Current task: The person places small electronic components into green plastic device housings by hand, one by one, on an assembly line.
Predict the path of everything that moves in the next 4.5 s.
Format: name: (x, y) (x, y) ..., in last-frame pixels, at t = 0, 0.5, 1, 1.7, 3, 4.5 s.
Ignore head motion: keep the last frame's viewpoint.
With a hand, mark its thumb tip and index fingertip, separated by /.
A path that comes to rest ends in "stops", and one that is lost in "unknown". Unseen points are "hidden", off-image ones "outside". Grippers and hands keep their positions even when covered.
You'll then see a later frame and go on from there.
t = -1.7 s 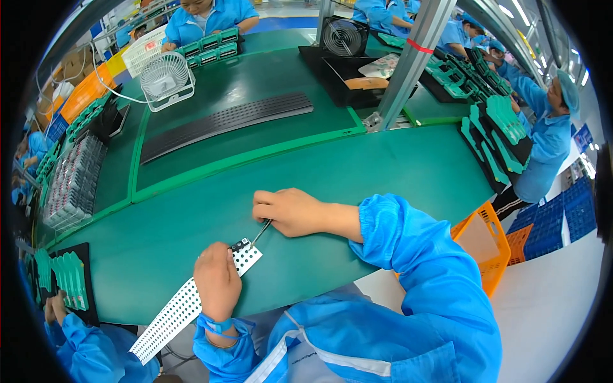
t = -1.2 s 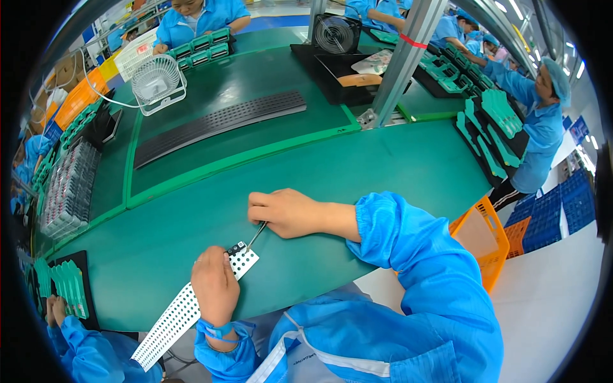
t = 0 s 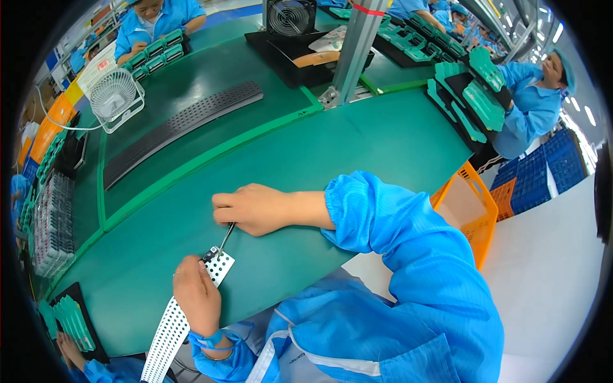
white perforated backing strip with black pads: (176, 318) (178, 318) (177, 320) (175, 323) (181, 328) (207, 359)
metal tweezers: (228, 234) (225, 232) (223, 232) (225, 235) (252, 222) hidden
right hand: (235, 222)/(228, 223) (233, 223)/(226, 224) (231, 223)/(225, 225) (233, 224)/(224, 224) (256, 209)/(241, 215) unknown

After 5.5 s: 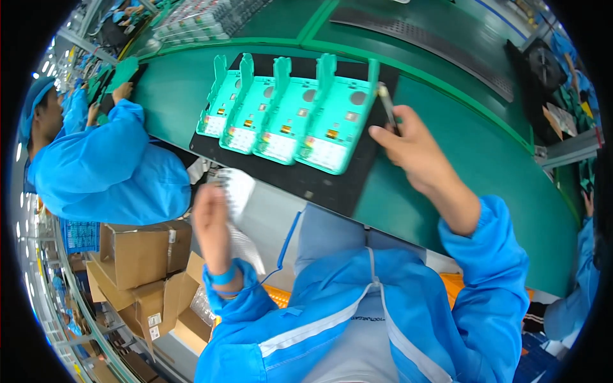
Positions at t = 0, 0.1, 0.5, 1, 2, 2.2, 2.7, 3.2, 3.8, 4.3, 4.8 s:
white perforated backing strip with black pads: (235, 211) (172, 190) (178, 110) (229, 113) (231, 114) (232, 115) (230, 113) stops
metal tweezers: (388, 107) (398, 114) (432, 134) (375, 58) (340, 86) (340, 87) (260, 161) (397, 69) (390, 72) (384, 72) (335, 81)
black foam tray with four green housings: (285, 123) (293, 122) (306, 129) (290, 111) stops
small black adhesive pad: hidden hidden hidden hidden hidden hidden hidden (365, 94) (363, 96) (361, 95) (324, 73)
left hand: (216, 191)/(221, 187) (159, 183)/(161, 180) (159, 113)/(162, 104) (293, 116)/(290, 114) (296, 119)/(300, 118) (295, 120)/(301, 119) (289, 127)/(291, 128) (291, 125)/(294, 127) (291, 125)/(294, 126) (292, 125)/(296, 126) (294, 116)/(302, 117)
right hand: (367, 129)/(378, 119) (380, 132)/(391, 121) (417, 142)/(428, 130) (394, 40)/(364, 58) (307, 105)/(325, 91) (307, 106)/(326, 93) (269, 141)/(274, 138) (374, 77)/(381, 74) (371, 79)/(379, 78) (364, 78)/(374, 75) (308, 96)/(324, 88)

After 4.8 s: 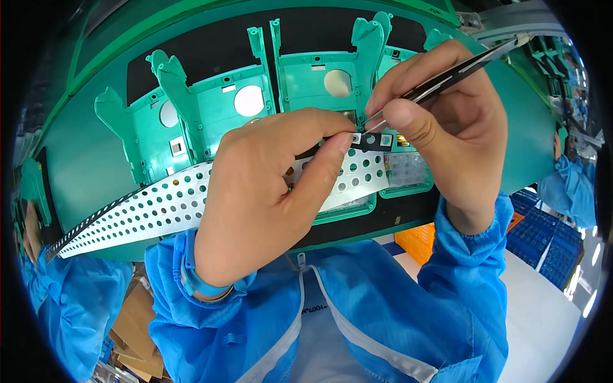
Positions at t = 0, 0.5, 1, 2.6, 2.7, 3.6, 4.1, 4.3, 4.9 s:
white perforated backing strip with black pads: (201, 196) (199, 197) (198, 197) (139, 232) (137, 233) (138, 231) (140, 230) (140, 233) (130, 240)
metal tweezers: (443, 81) (439, 85) (437, 127) (351, 6) (347, 6) (240, 95) (247, 106) (286, 211) outside
left hand: (336, 143)/(340, 133) (348, 156)/(348, 143) (348, 158)/(348, 146) (236, 186)/(236, 183) (237, 186)/(234, 184) (206, 179)/(211, 173) (212, 182)/(213, 176) (210, 192)/(213, 187) (111, 232)/(103, 215)
right hand: (390, 115)/(401, 85) (380, 120)/(400, 98) (374, 148)/(404, 124) (307, 31)/(322, 9) (303, 29)/(318, 2) (206, 162)/(215, 123) (213, 163)/(216, 130) (237, 212)/(234, 204) (242, 18)/(260, 4)

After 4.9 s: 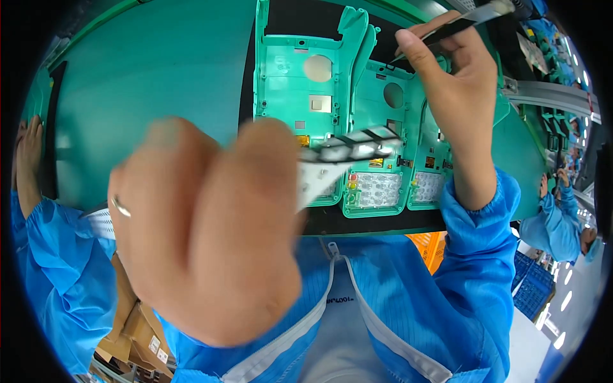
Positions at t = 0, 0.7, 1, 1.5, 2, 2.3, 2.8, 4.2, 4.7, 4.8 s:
white perforated backing strip with black pads: (305, 180) (166, 205) (162, 204) (159, 214) (164, 214) (155, 234) (249, 230) (241, 211) (251, 209) (250, 209)
metal tweezers: (450, 29) (430, 41) (418, 39) (452, 91) (385, 101) (329, 335) outside outside outside outside
small black adhesive pad: (389, 67) (374, 85) (368, 85) (378, 77) stops
left hand: (262, 164)/(252, 140) (255, 143)/(258, 140) (246, 145)/(251, 142) (248, 158)/(253, 154) (271, 159)/(271, 157) (256, 174)/(261, 171) (225, 194)/(231, 195) (221, 175)/(227, 180) (230, 171)/(236, 177) (230, 170)/(236, 176)
right hand: (402, 36)/(415, 34) (382, 54)/(395, 54) (368, 55)/(383, 50) (376, 108)/(395, 81) (300, 152)/(317, 117) (280, 236)/(300, 262) (294, 13)/(316, 7) (270, 24)/outside (289, 24)/(300, 9) (287, 28)/(302, 15)

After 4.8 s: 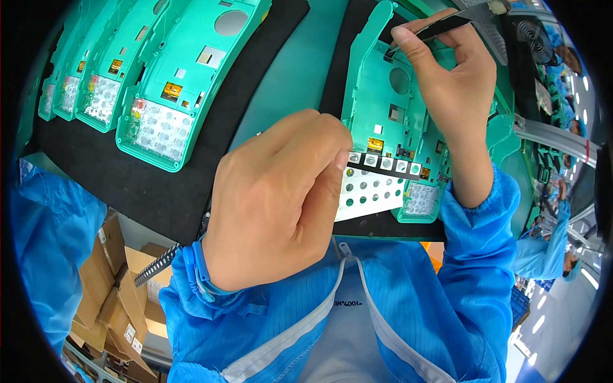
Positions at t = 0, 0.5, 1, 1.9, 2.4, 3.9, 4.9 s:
white perforated backing strip with black pads: (349, 191) (331, 171) (341, 200) (38, 135) (59, 79) (86, 108) (85, 110)
metal tweezers: (445, 25) (572, 127) (497, 178) (421, 122) (271, 62) outside (110, 228)
black foam tray with four green housings: (436, 144) (436, 144) (387, 121) (495, 166) (481, 160) stops
black foam tray with four green housings: (144, 94) (144, 94) (144, 94) (134, 55) (135, 63) (130, 52) (130, 52)
left hand: (332, 148)/(337, 155) (308, 136)/(313, 134) (330, 174)/(334, 172) unknown
right hand: (395, 34)/(409, 29) (563, 110)/(552, 94) (482, 184)/(479, 176) (509, 150)/(499, 137) (246, 120)/(249, 80) (146, 32)/(169, 10) (135, 105)/(137, 100)

